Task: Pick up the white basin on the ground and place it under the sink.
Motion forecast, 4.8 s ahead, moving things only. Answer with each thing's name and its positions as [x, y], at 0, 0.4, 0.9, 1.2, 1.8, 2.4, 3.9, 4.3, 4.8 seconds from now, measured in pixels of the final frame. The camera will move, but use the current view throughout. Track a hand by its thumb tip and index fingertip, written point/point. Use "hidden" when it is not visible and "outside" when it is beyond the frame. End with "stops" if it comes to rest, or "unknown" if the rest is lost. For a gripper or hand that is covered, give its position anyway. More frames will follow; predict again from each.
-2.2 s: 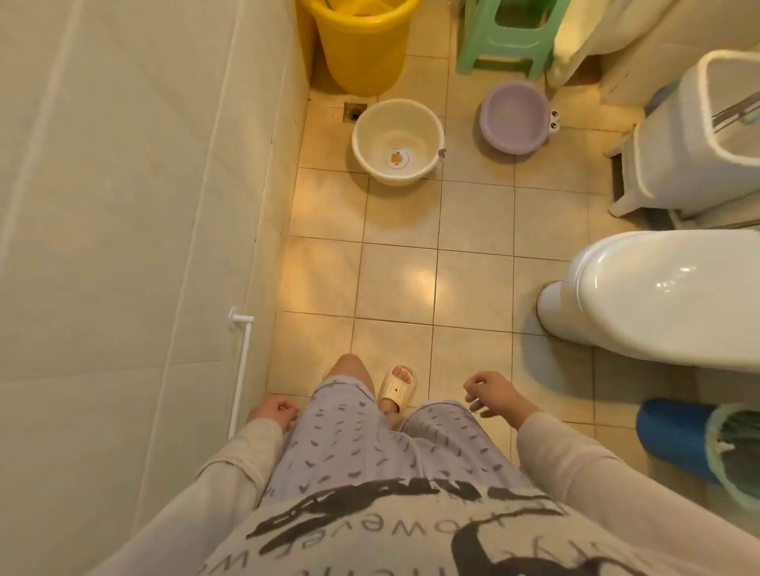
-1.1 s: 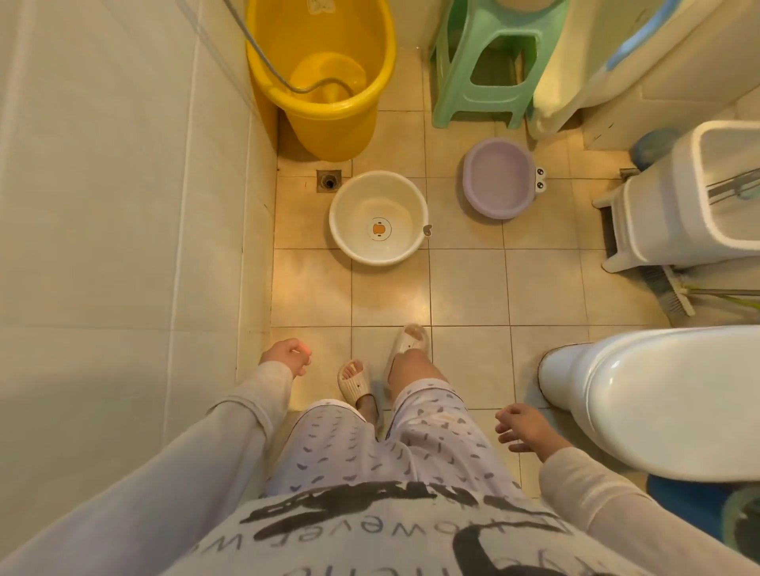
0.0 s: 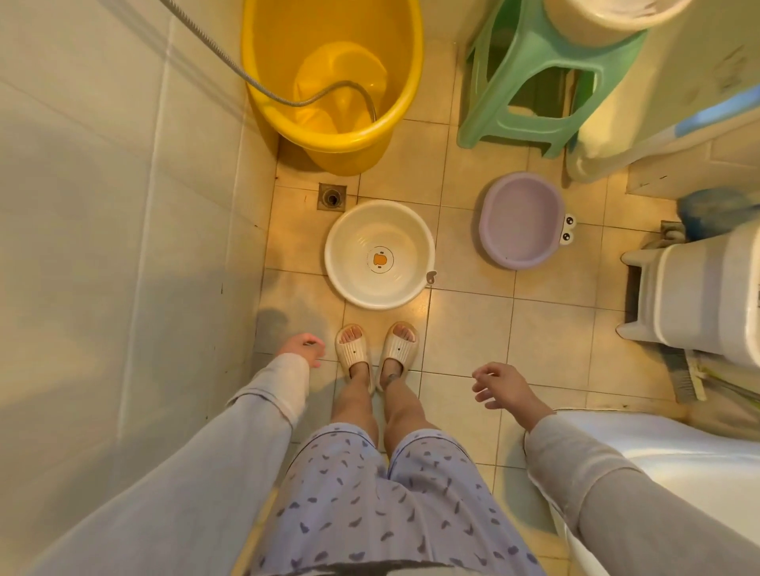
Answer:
white round basin with duck print: [380, 254] [380, 254] [381, 249] [382, 254] [390, 302] [436, 299] outside outside outside
left hand: [316, 346]/[324, 344] [328, 310]/[332, 314] [330, 268]/[322, 266] [330, 272]/[328, 270] [300, 311]/[296, 305] [312, 276]/[306, 263] outside outside outside
right hand: [479, 376]/[473, 379] [447, 317]/[441, 319] [427, 261]/[446, 247] [430, 270]/[439, 262] [471, 320]/[481, 307] [552, 323]/[569, 303] outside outside outside

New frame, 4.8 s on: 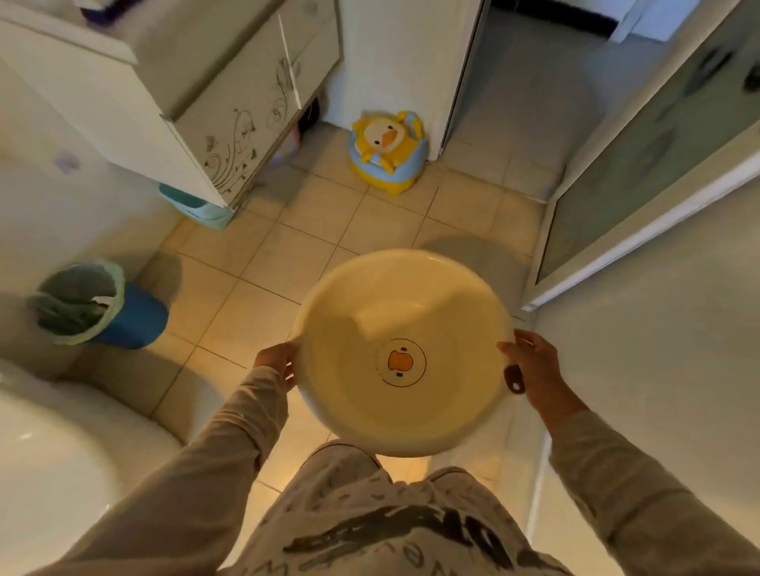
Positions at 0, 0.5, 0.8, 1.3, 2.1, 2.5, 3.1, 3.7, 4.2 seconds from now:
white round basin with duck print: [404, 353] [425, 268] [434, 238] [416, 199] [370, 170] [367, 185] [365, 228] [291, 209] [292, 213]
left hand: [299, 349]/[302, 348] [337, 217]/[342, 213] [365, 192]/[369, 186] [372, 165]/[376, 158] [327, 126]/[326, 124] [332, 147]/[330, 153] [337, 215]/[335, 220] [294, 219]/[291, 215] [302, 212]/[301, 218]
right hand: [497, 347]/[507, 334] [514, 235]/[523, 231] [527, 175]/[530, 173] [493, 95]/[487, 99] [408, 52]/[405, 54] [387, 71]/[383, 79] [372, 150]/[368, 151] [321, 162]/[315, 157] [327, 161]/[324, 159]

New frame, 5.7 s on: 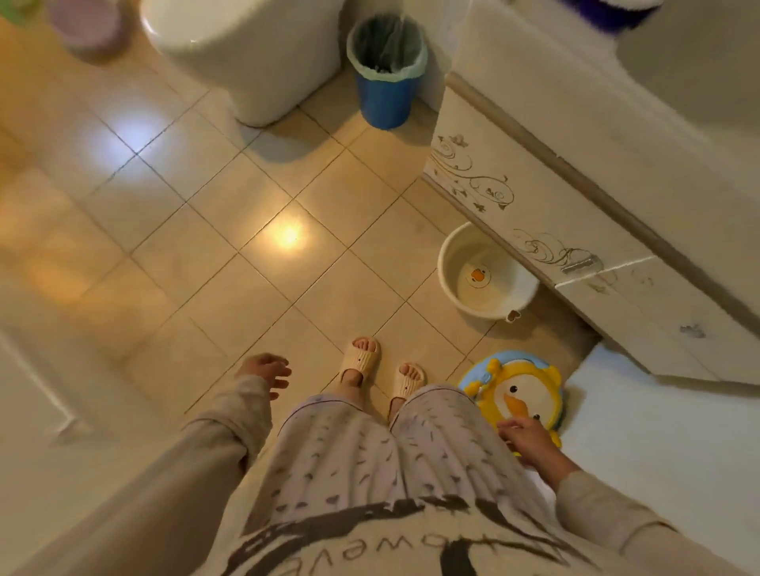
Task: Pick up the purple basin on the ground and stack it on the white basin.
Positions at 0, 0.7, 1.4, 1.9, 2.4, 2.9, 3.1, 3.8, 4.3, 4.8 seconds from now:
left hand: [282, 367]/[289, 365] [233, 487]/[245, 478] [59, 293]/[70, 286] [42, 275]/[64, 280] outside outside outside outside outside outside
right hand: [503, 432]/[497, 439] [363, 287]/[357, 288] [293, 215]/[291, 220] [148, 105]/[152, 113] [102, 49]/[104, 58] [69, 1]/[68, 6] outside outside outside outside

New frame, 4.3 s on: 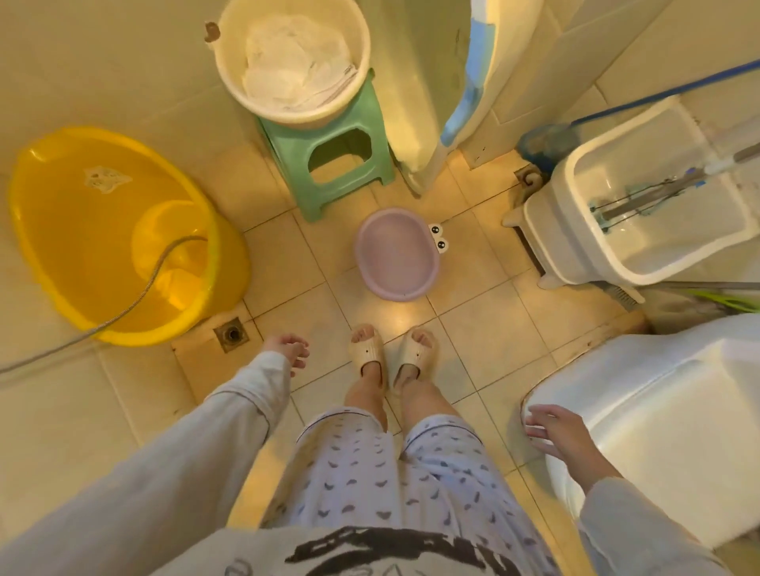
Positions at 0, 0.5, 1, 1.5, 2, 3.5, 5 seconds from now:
purple basin with cartoon eyes: [398, 254] [398, 254] [398, 250] [399, 265] [406, 293] [460, 481] outside
left hand: [299, 347]/[307, 345] [338, 301]/[344, 301] [358, 238]/[347, 232] [363, 238]/[362, 238] [334, 301]/[333, 304] [468, 373]/[473, 369] outside
right hand: [532, 412]/[527, 411] [468, 334]/[463, 336] [418, 291]/[421, 294] [430, 300]/[431, 300] [473, 279]/[472, 279] outside outside

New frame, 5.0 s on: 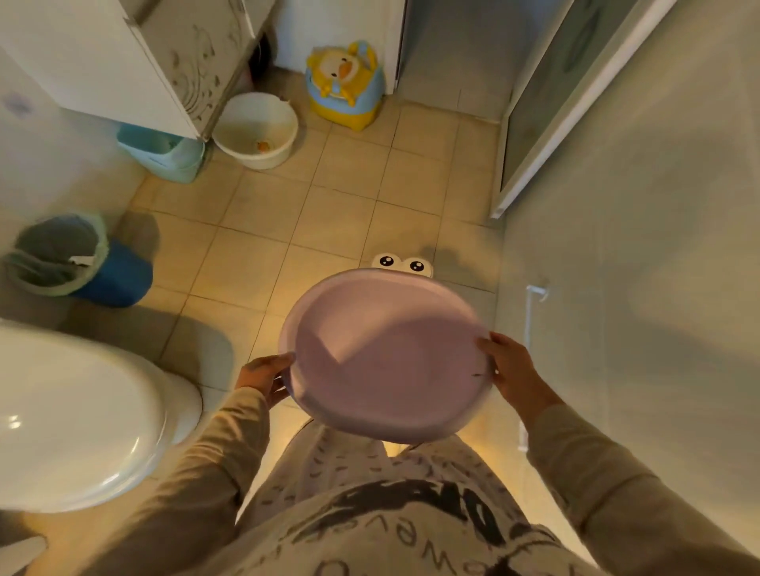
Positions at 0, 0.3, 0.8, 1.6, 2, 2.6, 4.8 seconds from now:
purple basin with cartoon eyes: [387, 354] [396, 283] [419, 194] [401, 95] [371, 47] [343, 38] [255, 125]
left hand: [296, 359]/[293, 357] [309, 270]/[306, 273] [353, 186]/[349, 189] [345, 94]/[345, 87] [315, 37]/[313, 29] [324, 35]/[321, 35] [274, 158]/[270, 169]
right hand: [474, 342]/[474, 332] [482, 268]/[482, 262] [495, 152]/[490, 151] [452, 35]/[450, 43] outside outside [337, 125]/[338, 132]

